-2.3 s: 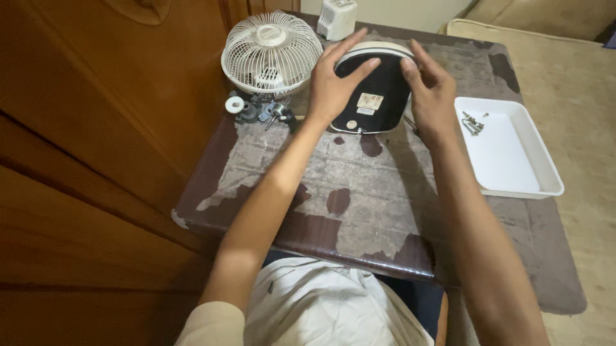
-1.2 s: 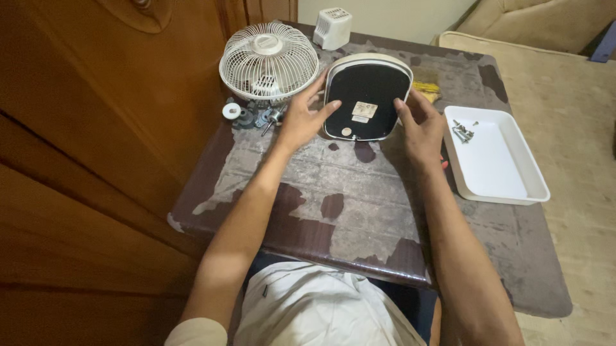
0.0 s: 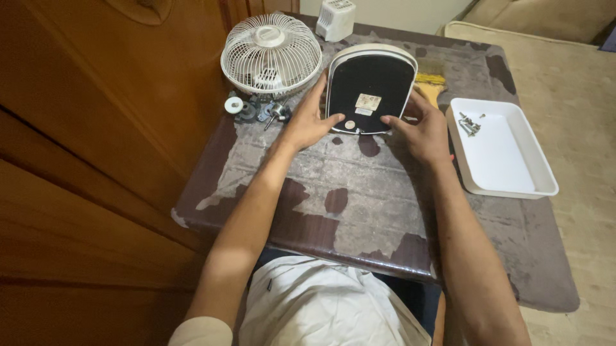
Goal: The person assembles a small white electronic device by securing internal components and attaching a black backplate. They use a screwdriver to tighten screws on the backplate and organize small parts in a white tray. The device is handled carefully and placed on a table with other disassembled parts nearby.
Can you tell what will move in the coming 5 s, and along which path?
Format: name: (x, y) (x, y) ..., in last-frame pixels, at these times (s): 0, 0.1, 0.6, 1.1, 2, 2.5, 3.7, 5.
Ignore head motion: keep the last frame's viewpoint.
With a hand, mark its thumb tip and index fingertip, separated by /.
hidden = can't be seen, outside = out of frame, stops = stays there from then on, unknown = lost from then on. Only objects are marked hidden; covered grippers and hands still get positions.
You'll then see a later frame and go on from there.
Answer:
red and black screwdriver: (436, 141) (436, 141) (436, 141) (436, 141) (436, 141) (436, 141) hidden (424, 130)
left hand: (343, 118)/(323, 68) (345, 121)/(326, 65) (353, 130)/(318, 62) (358, 103)/(320, 54) (372, 138)/(377, 112) (379, 143)/(391, 126) (372, 110)/(383, 111) (375, 120)/(383, 117)
right hand: (384, 120)/(401, 84) (383, 122)/(401, 84) (377, 129)/(401, 88) (391, 121)/(410, 86) (482, 141)/(487, 136) (469, 139)/(477, 136) (385, 120)/(389, 111) (417, 139)/(429, 130)

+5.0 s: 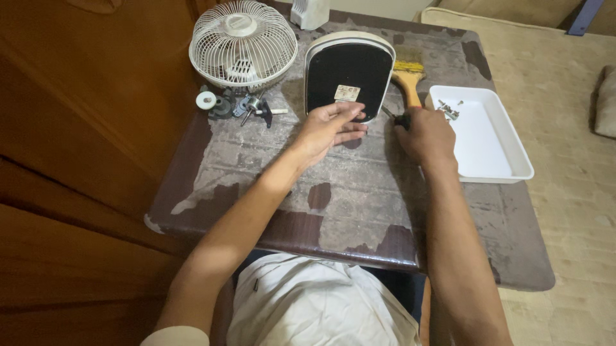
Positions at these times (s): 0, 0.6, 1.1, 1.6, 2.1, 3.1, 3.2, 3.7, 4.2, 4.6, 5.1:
red and black screwdriver: (402, 120) (450, 81) (470, 70) (451, 113) (448, 113) (417, 138) (416, 138) (416, 136) (418, 128) (408, 129) (404, 128)
left hand: (354, 111)/(362, 108) (345, 95)/(354, 93) (364, 82)/(372, 78) (360, 62)/(369, 56) (363, 64)/(372, 59) (379, 71)/(390, 68) (379, 71)/(388, 69) (383, 70)/(392, 71) (383, 70)/(396, 66) (382, 73)/(391, 68) (381, 79)/(395, 73)
right hand: (396, 129)/(408, 119) (447, 82)/(458, 82) (472, 74)/(472, 72) (463, 111)/(454, 109) (455, 108)/(448, 106) (415, 144)/(414, 141) (416, 145)/(416, 140) (416, 140)/(416, 134) (424, 126)/(420, 121) (414, 129)/(404, 123) (413, 119)/(391, 123)

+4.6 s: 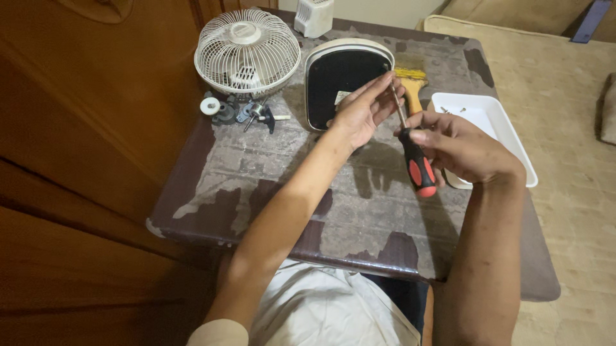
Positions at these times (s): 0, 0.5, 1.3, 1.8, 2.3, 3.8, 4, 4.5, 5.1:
red and black screwdriver: (407, 136) (403, 134) (408, 124) (409, 120) (403, 126) (424, 119) stops
left hand: (383, 80)/(391, 75) (381, 86)/(395, 80) (380, 82)/(397, 80) (391, 116)/(415, 90) (394, 120)/(414, 100) (396, 129)/(411, 100) stops
right hand: (413, 136)/(403, 130) (411, 126)/(391, 130) (396, 148)/(418, 145) (403, 148)/(425, 150) (399, 168)/(406, 165) (426, 153)/(442, 150) (431, 141)/(439, 137) (421, 140)/(457, 125) (427, 145)/(470, 133)

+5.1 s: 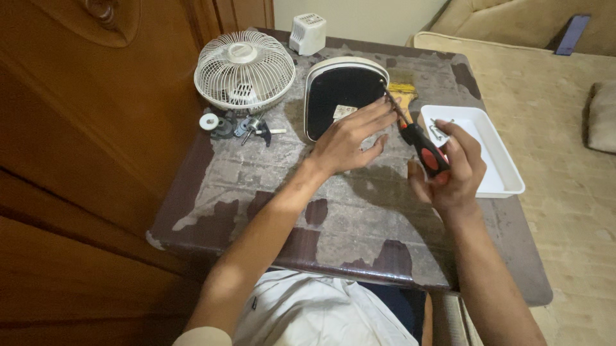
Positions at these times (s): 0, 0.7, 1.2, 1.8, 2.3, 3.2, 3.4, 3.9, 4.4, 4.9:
red and black screwdriver: (412, 133) (410, 134) (408, 135) (411, 133) (409, 133) (415, 128) (416, 129) (420, 127) (425, 127) (427, 125)
right hand: (415, 156)/(451, 144) (410, 149)/(436, 152) (401, 152)/(423, 147) (411, 152)/(435, 146) (405, 152)/(427, 146) (416, 146)/(447, 132) (413, 147)/(450, 130) (419, 143)/(471, 137) (429, 141)/(478, 131) (432, 143)/(500, 131)

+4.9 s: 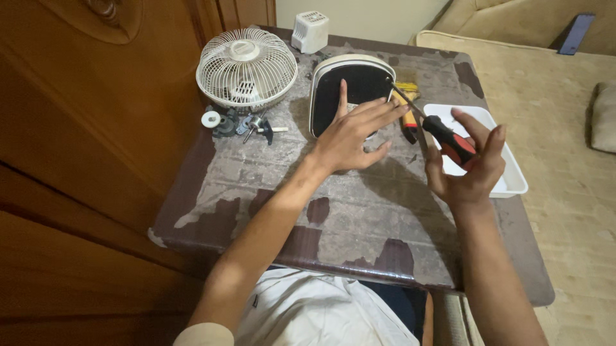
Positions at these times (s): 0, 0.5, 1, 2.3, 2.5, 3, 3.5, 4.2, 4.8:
red and black screwdriver: (430, 124) (425, 125) (421, 128) (418, 126) (420, 123) (422, 121) (417, 126) stops
right hand: (435, 143)/(505, 131) (424, 142)/(464, 136) (416, 142)/(447, 131) (421, 144)/(455, 134) (421, 139)/(465, 128) (421, 141)/(456, 125) (414, 143)/(447, 128) (417, 140)/(453, 128) (415, 141)/(445, 128)

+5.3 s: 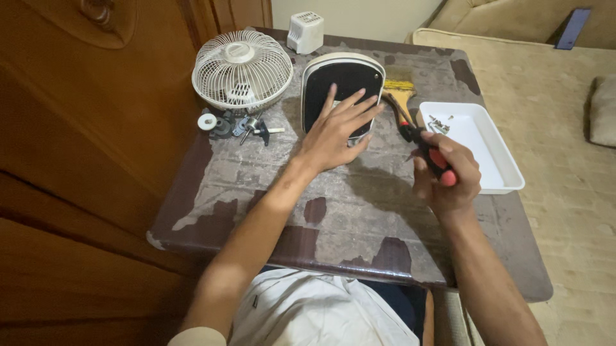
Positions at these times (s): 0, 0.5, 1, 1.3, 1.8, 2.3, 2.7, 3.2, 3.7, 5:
red and black screwdriver: (415, 133) (408, 123) (393, 135) (388, 144) (382, 151) (394, 151) (394, 151) (394, 151) (394, 151) (400, 132)
small metal screw: hidden hidden hidden hidden hidden hidden hidden (451, 131) (467, 123) (340, 115)
left hand: (368, 137)/(381, 107) (402, 147)/(404, 109) (392, 164)/(384, 123) (389, 170)/(384, 132) (388, 183)/(385, 140) (387, 178)/(389, 138) (431, 149)/(438, 126) (450, 131)/(454, 120) (468, 128)/(475, 115) (338, 123)/(337, 114)
right hand: (418, 154)/(449, 149) (407, 146)/(413, 130) (397, 168)/(394, 125) (386, 180)/(384, 142) (382, 190)/(382, 149) (404, 176)/(395, 152) (467, 140)/(472, 134) (453, 136)/(459, 130) (469, 122)/(472, 123) (398, 142)/(396, 128)

